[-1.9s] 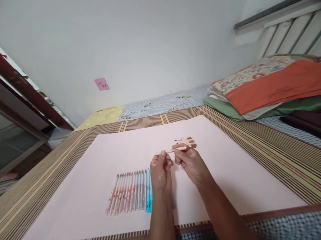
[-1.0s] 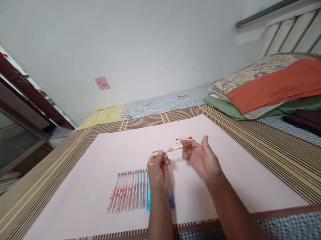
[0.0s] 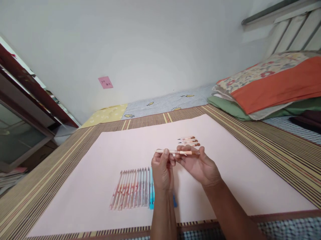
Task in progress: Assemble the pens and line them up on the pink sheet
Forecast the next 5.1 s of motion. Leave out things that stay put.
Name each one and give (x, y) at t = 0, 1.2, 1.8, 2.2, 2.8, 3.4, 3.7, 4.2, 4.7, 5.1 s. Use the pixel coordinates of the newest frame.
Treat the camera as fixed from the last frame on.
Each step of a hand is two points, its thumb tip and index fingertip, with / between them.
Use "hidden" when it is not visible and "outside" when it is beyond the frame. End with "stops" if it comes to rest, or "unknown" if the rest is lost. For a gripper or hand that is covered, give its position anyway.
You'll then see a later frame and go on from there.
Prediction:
cream pen front barrel with refill: (162, 151) (161, 153) (167, 154) (176, 157) (172, 159) (177, 159) (181, 157) (181, 160) (187, 158) (185, 155)
peach pen upper barrel with brown top: (187, 153) (184, 150) (187, 146) (187, 145) (184, 148) (188, 145) (188, 144) (190, 144) (196, 144) (198, 146)
left hand: (168, 149)/(167, 155) (167, 148)/(166, 155) (176, 151)/(173, 151) (183, 154)/(179, 153) (174, 156)/(174, 162) (183, 156)/(180, 161) (181, 154)/(185, 163) (187, 155)/(184, 162) (188, 157)/(192, 166) (186, 157)/(186, 161)
right hand: (201, 146)/(183, 149) (194, 143)/(182, 145) (203, 140)/(187, 143) (185, 146)/(184, 153) (177, 150)/(178, 158) (181, 149)/(185, 156) (184, 148)/(181, 151) (185, 149)/(184, 153) (192, 145)/(188, 147) (193, 150)/(192, 150)

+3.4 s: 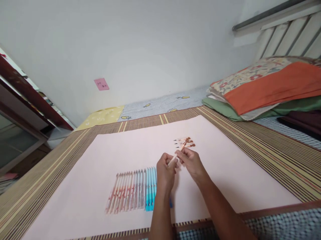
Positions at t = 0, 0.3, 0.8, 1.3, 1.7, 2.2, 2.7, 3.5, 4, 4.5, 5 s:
cream pen front barrel with refill: (173, 160) (176, 158) (176, 161) (182, 159) (179, 156) (172, 152) (175, 153) (176, 153) (167, 151) (178, 153) (184, 157)
peach pen upper barrel with brown top: (183, 146) (183, 145) (185, 145) (190, 145) (193, 146) (197, 151) (202, 149) (203, 145) (202, 148) (204, 147) (207, 145)
left hand: (178, 157)/(175, 161) (176, 155)/(180, 164) (181, 156)/(180, 163) (182, 158)/(187, 166) (181, 157)/(181, 162) (172, 154)/(175, 157) (175, 154)/(177, 157) (177, 153)/(180, 157) (168, 152)/(171, 154) (179, 155)/(180, 158) (184, 158)/(184, 161)
right hand: (176, 150)/(180, 157) (179, 149)/(176, 153) (180, 150)/(179, 153) (187, 146)/(183, 148) (188, 151)/(187, 151) (194, 155)/(194, 158) (197, 149)/(199, 151) (203, 145)/(205, 143) (196, 148)/(199, 151) (201, 147)/(204, 145) (208, 144)/(211, 142)

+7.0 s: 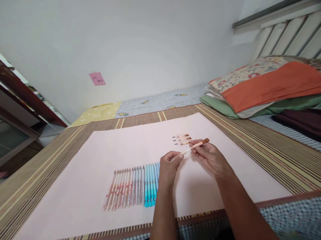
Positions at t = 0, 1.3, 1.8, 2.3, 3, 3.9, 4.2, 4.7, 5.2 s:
cream pen front barrel with refill: (179, 155) (182, 156) (181, 154) (177, 156) (178, 154) (161, 150) (160, 150) (158, 150) (163, 152)
peach pen upper barrel with brown top: (200, 143) (194, 143) (189, 141) (189, 142) (193, 140) (182, 146) (180, 149) (178, 152) (184, 160)
left hand: (184, 154)/(183, 157) (184, 153)/(185, 160) (182, 151)/(183, 159) (184, 152)/(181, 158) (183, 152)/(181, 156) (163, 148)/(164, 150) (162, 148)/(162, 150) (158, 146)/(158, 152) (163, 147)/(162, 157)
right hand: (195, 146)/(192, 143) (185, 150)/(185, 150) (187, 147)/(182, 146) (184, 146)/(181, 147) (186, 143)/(185, 147) (199, 138)/(179, 142) (192, 141)/(175, 145) (191, 147)/(175, 149) (190, 142)/(177, 155)

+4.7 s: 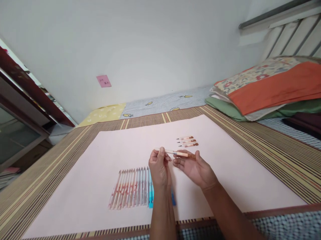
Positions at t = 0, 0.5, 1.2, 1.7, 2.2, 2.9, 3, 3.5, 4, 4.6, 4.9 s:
cream pen front barrel with refill: (164, 151) (169, 153) (170, 154) (166, 153) (171, 158) (173, 173) (170, 173) stops
peach pen upper barrel with brown top: (184, 155) (187, 163) (189, 164) (183, 165) (179, 182) (176, 195) stops
peach pen upper barrel with brown top: (192, 145) (192, 145) (192, 145) (192, 145) (192, 145) (192, 145) (192, 145) (192, 145) (191, 144) (193, 152) (193, 152)
left hand: (164, 148)/(163, 154) (168, 149)/(166, 158) (172, 149)/(170, 158) (170, 149)/(166, 158) (165, 148)/(165, 156) (144, 151)/(145, 153) (144, 151)/(146, 153) (143, 152)/(144, 153) (145, 152)/(146, 152) (149, 152)/(149, 152) (152, 152)/(151, 152)
right hand: (196, 149)/(180, 151) (195, 144)/(182, 157) (199, 146)/(184, 158) (183, 154)/(179, 161) (174, 169)/(177, 170) (172, 181)/(171, 166) (170, 180)/(170, 168) (200, 150)/(200, 149) (200, 144)/(196, 143) (199, 146)/(196, 147) (198, 147)/(195, 148)

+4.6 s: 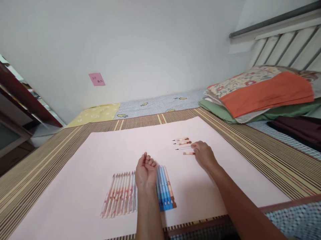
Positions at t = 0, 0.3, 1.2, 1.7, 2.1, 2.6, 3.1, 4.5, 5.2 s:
thin white pen refill: (184, 148) (184, 148) (184, 148) (185, 151) (195, 136) (188, 142) (185, 142) (177, 148) (177, 144)
left hand: (146, 154)/(146, 154) (148, 154)/(148, 154) (165, 152)/(166, 153) (161, 152)/(162, 154) (163, 153)/(163, 152) (165, 154)/(165, 153) (166, 153)/(166, 153) (171, 151)/(170, 151) (167, 153)/(167, 153)
right hand: (195, 147)/(191, 148) (194, 148)/(190, 149) (188, 147)/(184, 145) (195, 151)/(195, 152) (202, 137)/(201, 136) (198, 136)/(196, 138) (195, 138)/(193, 140) (185, 145)/(180, 144) (192, 155)/(191, 156)

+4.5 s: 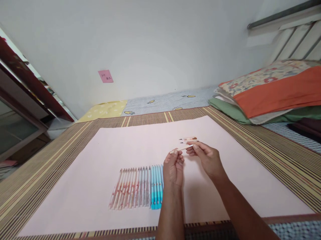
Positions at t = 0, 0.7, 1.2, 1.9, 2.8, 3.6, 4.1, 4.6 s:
peach pen upper barrel with brown top: hidden (197, 154) (204, 144) (202, 143) (205, 142) (199, 140) (204, 140) (204, 141)
left hand: (178, 150)/(177, 150) (174, 151)/(174, 152) (172, 152)/(171, 152) (175, 149)/(175, 153) (185, 153)/(181, 149) (183, 151)/(181, 154) (186, 150)/(182, 150) (188, 151)/(184, 151)
right hand: (193, 145)/(188, 143) (199, 155)/(198, 156) (201, 145)/(201, 144) (201, 144)/(200, 143) (190, 145)/(191, 147) (193, 145)/(189, 142) (192, 144)/(193, 147) (193, 143)/(194, 148)

